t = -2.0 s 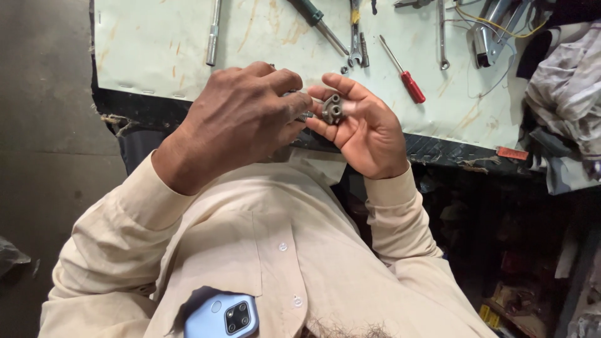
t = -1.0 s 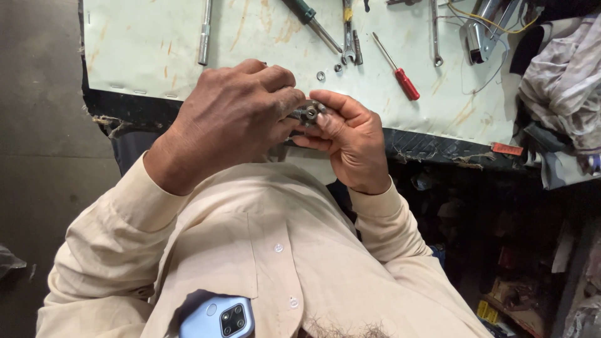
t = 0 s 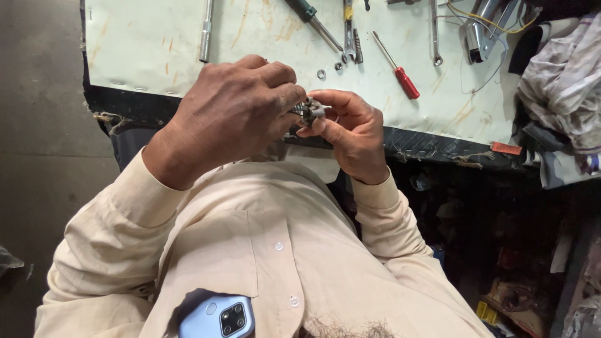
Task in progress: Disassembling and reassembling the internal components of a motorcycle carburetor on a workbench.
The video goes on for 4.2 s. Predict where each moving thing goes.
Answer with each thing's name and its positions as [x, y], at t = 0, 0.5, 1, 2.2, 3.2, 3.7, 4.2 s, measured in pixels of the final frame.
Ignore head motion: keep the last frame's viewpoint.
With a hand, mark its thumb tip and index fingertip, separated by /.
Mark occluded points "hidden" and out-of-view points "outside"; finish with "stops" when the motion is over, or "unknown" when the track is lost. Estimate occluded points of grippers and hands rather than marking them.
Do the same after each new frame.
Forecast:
small metal throttle cam: [313, 110] [323, 115] hidden hidden [323, 105] [316, 110] [310, 113]
left hand: [296, 119]/[297, 96] [298, 117]/[291, 99] [295, 116]/[294, 98] [300, 121]/[288, 100] stops
right hand: [318, 122]/[314, 95] [321, 126]/[317, 95] [297, 118]/[311, 108] [300, 116]/[304, 103] [332, 108]/[329, 79] [329, 112]/[326, 97] [312, 129]/[314, 96]

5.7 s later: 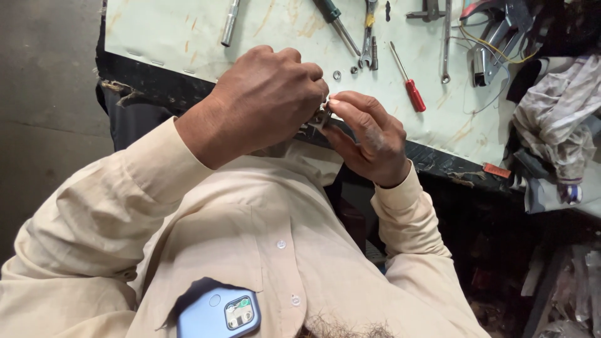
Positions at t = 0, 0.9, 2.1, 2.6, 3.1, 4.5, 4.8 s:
small metal throttle cam: [324, 111] [325, 104] hidden [331, 120] [335, 98] [327, 92] [329, 91]
left hand: [308, 104]/[300, 98] [313, 110]/[307, 103] [309, 100]/[312, 83] [309, 109]/[313, 96] [312, 103]/[307, 94] [313, 94]/[306, 83] [309, 89]/[305, 80]
right hand: [322, 125]/[332, 101] [325, 118]/[333, 91] [327, 90]/[317, 109] [325, 94]/[320, 112] [344, 100]/[332, 75] [335, 100]/[333, 77] [329, 104]/[335, 76]

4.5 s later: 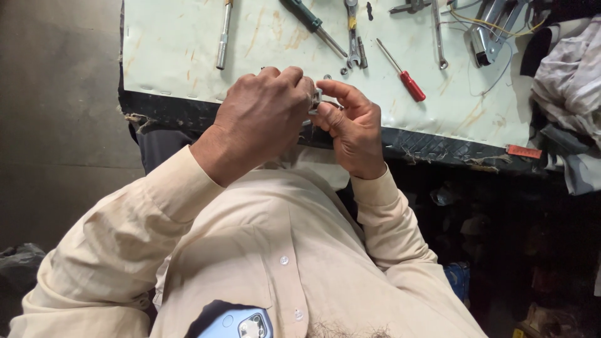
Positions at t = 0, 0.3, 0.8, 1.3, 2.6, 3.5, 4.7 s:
small metal throttle cam: [316, 99] [317, 98] [319, 94] [318, 96] [322, 97] [323, 93] [320, 86]
right hand: [325, 105]/[321, 84] [319, 110]/[322, 83] [323, 105]/[322, 82] [321, 106]/[323, 81] [319, 115]/[327, 82] [338, 102]/[327, 74] [325, 99]/[322, 70]

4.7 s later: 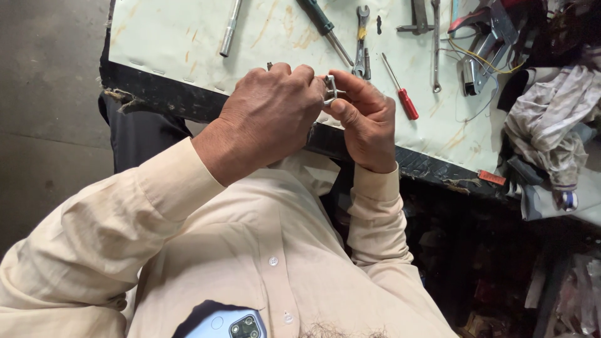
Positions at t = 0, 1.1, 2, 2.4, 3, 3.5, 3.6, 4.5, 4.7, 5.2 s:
metal carburetor body: hidden hidden hidden [311, 120] [311, 102] [339, 72] [340, 66] [339, 55] [342, 56] [337, 40]
small metal throttle cam: [331, 89] [329, 96] [322, 89] [323, 88] [322, 78] [339, 28] [340, 30] [326, 12] [328, 16] outside
small red-handled screwdriver: [402, 93] [402, 93] [402, 93] [402, 93] [414, 88] [370, 83] [372, 78] [402, 84] [384, 90] [386, 83]
left hand: [302, 106]/[301, 96] [301, 109]/[295, 99] [299, 107]/[296, 100] [299, 109]/[296, 95] [307, 99]/[302, 83] [337, 58]/[332, 29] [334, 57]/[331, 30] [360, 82]/outside [361, 70]/outside [341, 51]/outside
right hand: [336, 103]/[334, 73] [341, 92]/[323, 82] [326, 103]/[323, 74] [319, 119]/[325, 72] [415, 93]/[417, 88] [350, 74]/[357, 28] [346, 78]/[352, 25] [387, 86]/[393, 55] [379, 92]/[374, 62] [380, 90]/[383, 58]

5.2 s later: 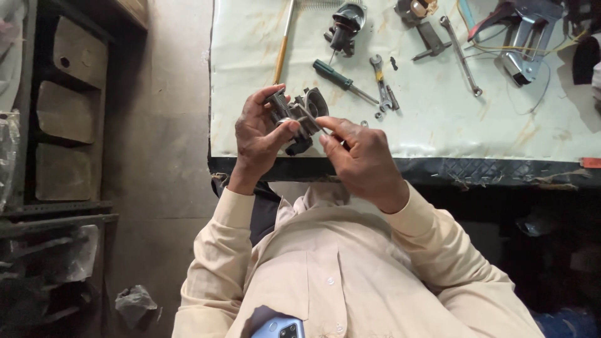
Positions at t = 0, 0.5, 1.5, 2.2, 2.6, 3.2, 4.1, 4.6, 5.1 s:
metal carburetor body: [299, 118] [305, 116] [306, 122] [308, 124] [303, 124] [303, 131] stops
small metal throttle cam: [276, 99] [291, 94] [294, 99] [302, 101] [297, 99] [299, 100] [298, 102] [298, 101] [286, 95]
small red-handled screwdriver: [329, 133] [331, 121] hidden [314, 101] [312, 99] [312, 104] [314, 107] [317, 104] [311, 106]
left hand: [299, 124]/[280, 87] [282, 99]/[290, 89] [288, 102]/[291, 92] [301, 120]/[287, 83] [306, 130]/[281, 80] [295, 119]/[292, 92] [291, 114]/[288, 97] [290, 113]/[287, 99] [281, 108]/[280, 97]
right hand: [324, 139]/[321, 119] [319, 120]/[319, 114] [321, 127]/[319, 122] [309, 112]/[300, 92] [305, 106]/[295, 88] [305, 113]/[302, 81] [304, 118]/[302, 75] [300, 119]/[303, 78] [303, 123]/[301, 83]

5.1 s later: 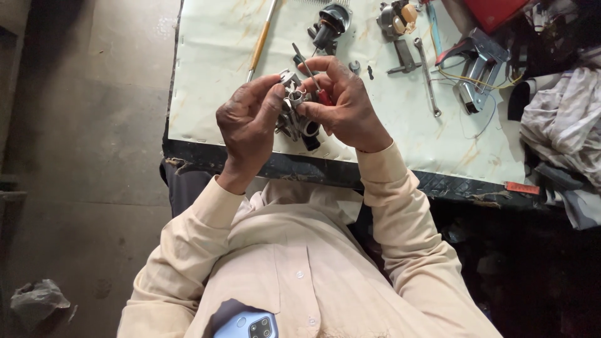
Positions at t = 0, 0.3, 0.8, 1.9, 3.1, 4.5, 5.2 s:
small metal throttle cam: [285, 77] [297, 84] [296, 84] [272, 77] [305, 96] [305, 102] [306, 105]
small red-handled screwdriver: [319, 90] [323, 92] [349, 90] [339, 123] [352, 126] [332, 123] [328, 123]
left hand: [279, 89]/[278, 78] [287, 95]/[285, 84] [291, 96]/[286, 84] [259, 84]/[266, 81] [303, 110]/[297, 97] [305, 117]/[300, 104] [304, 118]/[302, 97]
right hand: [300, 108]/[302, 67] [303, 107]/[303, 75] [337, 92]/[336, 72] [311, 127]/[320, 116] [323, 128]/[334, 108] [310, 126]/[316, 103] [307, 126]/[313, 103]

